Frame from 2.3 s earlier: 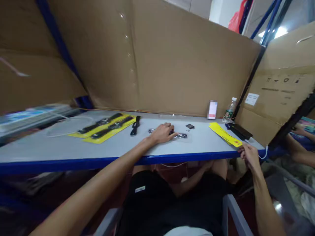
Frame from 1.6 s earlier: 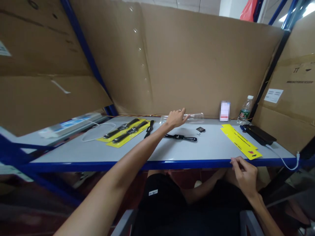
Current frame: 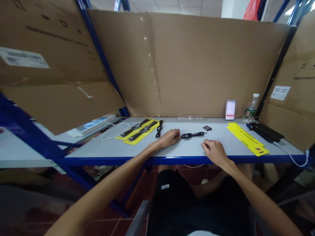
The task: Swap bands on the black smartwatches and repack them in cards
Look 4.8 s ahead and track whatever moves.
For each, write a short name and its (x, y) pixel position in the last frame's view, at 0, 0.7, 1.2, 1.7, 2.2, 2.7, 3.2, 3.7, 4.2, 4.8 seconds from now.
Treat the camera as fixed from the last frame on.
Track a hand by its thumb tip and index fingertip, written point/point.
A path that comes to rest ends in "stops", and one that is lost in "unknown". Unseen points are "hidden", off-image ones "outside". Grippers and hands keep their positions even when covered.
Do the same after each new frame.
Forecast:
black smartwatch: (144, 130) (144, 130) (148, 128) (149, 127) (142, 118) (181, 131) (211, 140) (206, 139) (204, 143) (205, 144)
yellow backing card: (143, 133) (143, 133) (151, 128) (151, 127) (144, 118) (185, 130) (210, 141) (208, 141) (205, 145) (207, 147)
left hand: (179, 136)/(180, 137) (142, 131)/(136, 132) (151, 129)/(143, 130) (153, 128)/(144, 126) (148, 123)/(139, 119) (181, 137)/(183, 121) (216, 150)/(218, 132) (220, 148)/(219, 132) (217, 153)/(218, 138) (221, 159)/(220, 140)
right hand: (202, 142)/(203, 148) (210, 146)/(208, 148) (209, 146)/(208, 148) (209, 146)/(208, 148) (210, 146)/(209, 149) (220, 138)/(218, 138) (233, 143)/(234, 144) (235, 151)/(235, 142) (236, 151)/(234, 151) (234, 155)/(234, 157)

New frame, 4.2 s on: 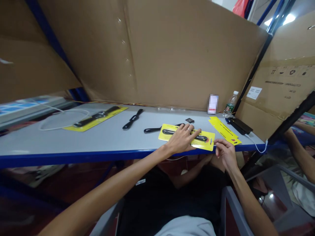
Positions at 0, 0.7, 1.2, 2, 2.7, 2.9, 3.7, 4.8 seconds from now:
black smartwatch: (186, 135) (188, 136) (196, 138) (194, 133) (190, 131) hidden hidden hidden
yellow backing card: (187, 137) (189, 139) (196, 142) (193, 137) (196, 133) (192, 139) (186, 140) (187, 137)
left hand: (198, 145)/(200, 130) (201, 151)/(202, 133) (202, 152)/(198, 139) (198, 145)/(195, 133) (189, 137)/(186, 125) (179, 137)/(180, 134) (201, 149)/(196, 135) (201, 149)/(198, 135)
right hand: (215, 143)/(214, 143) (213, 146)/(214, 148) (216, 145)/(219, 149) (213, 137)/(215, 138) (220, 139)/(219, 142) (217, 147)/(210, 147) (214, 150)/(214, 141) (211, 139)/(215, 146)

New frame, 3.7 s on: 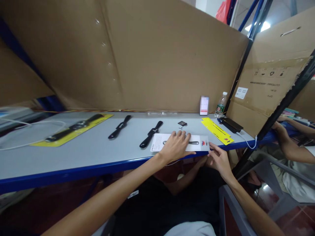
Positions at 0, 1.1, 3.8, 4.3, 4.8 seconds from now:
yellow backing card: (180, 143) (180, 140) (216, 129) (218, 131) (218, 131)
left hand: (196, 151)/(190, 137) (196, 151)/(192, 137) (151, 130)/(153, 129) (152, 129)/(152, 128) (154, 129)/(152, 128)
right hand: (208, 150)/(208, 142) (204, 140)/(209, 146) (225, 135)/(221, 132) (193, 131)/(195, 121) (193, 131)/(196, 124)

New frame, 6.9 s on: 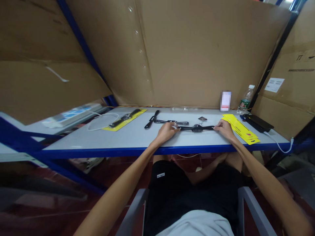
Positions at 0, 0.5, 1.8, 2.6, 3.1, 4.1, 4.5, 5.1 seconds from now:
clear plastic blister tray: (197, 128) (197, 128) (195, 129) (194, 132) (194, 129) (185, 160) (188, 159) (197, 159)
left hand: (179, 129)/(178, 129) (179, 129)/(178, 129) (177, 132)/(179, 130) (177, 132)/(181, 129) (173, 131)/(178, 123) (159, 157)/(166, 151) (157, 154)/(160, 150) (156, 154)/(162, 144)
right hand: (214, 128)/(218, 127) (213, 128)/(218, 127) (211, 131)/(208, 128) (208, 132)/(206, 128) (212, 126)/(210, 120) (214, 159)/(215, 166) (218, 156)/(215, 157) (221, 155)/(217, 157)

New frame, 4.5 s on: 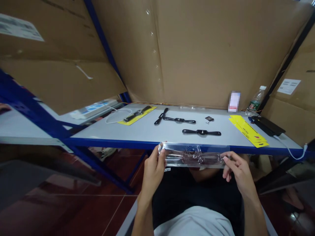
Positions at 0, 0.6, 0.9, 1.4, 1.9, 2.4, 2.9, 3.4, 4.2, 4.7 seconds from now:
clear plastic blister tray: (194, 156) (204, 156) (234, 162) (314, 177) (188, 152) (168, 160) (180, 158) (194, 149) (198, 141) (201, 144)
left hand: (165, 149)/(168, 145) (165, 149)/(170, 141) (165, 148)/(171, 141) (173, 150)/(180, 149) (202, 184)/(197, 145) (184, 175)/(194, 152) (175, 159)/(194, 153) (191, 154)/(197, 158) (194, 159)/(194, 149) (191, 155)/(194, 151)
right hand: (223, 156)/(220, 157) (227, 155)/(223, 157) (304, 165)/(305, 179) (288, 155)/(265, 160) (211, 158)/(208, 169) (201, 166)/(197, 178) (189, 179)/(195, 190) (196, 169)/(198, 181) (201, 163)/(201, 168) (211, 162)/(204, 163)

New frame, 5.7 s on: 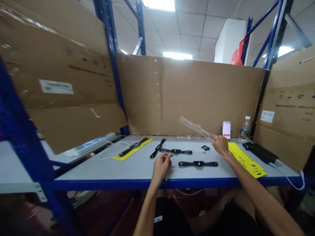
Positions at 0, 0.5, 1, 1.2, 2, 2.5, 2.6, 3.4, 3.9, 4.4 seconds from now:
clear plastic blister tray: (196, 128) (189, 137) stops
black smartwatch on yellow card: (133, 148) (133, 148) (133, 148) (133, 148) (135, 150) (134, 147) (135, 148) (136, 151) (136, 151) (139, 142)
left hand: (173, 153)/(173, 158) (174, 156)/(175, 161) (174, 157)/(175, 163) (175, 158)/(175, 163) (154, 141)/(152, 137) (143, 147)/(137, 145) (143, 148)/(137, 146) (147, 148)/(136, 145) (149, 147)/(136, 149) (150, 139)/(139, 138)
right hand: (212, 137)/(210, 136) (202, 140)/(201, 140) unknown

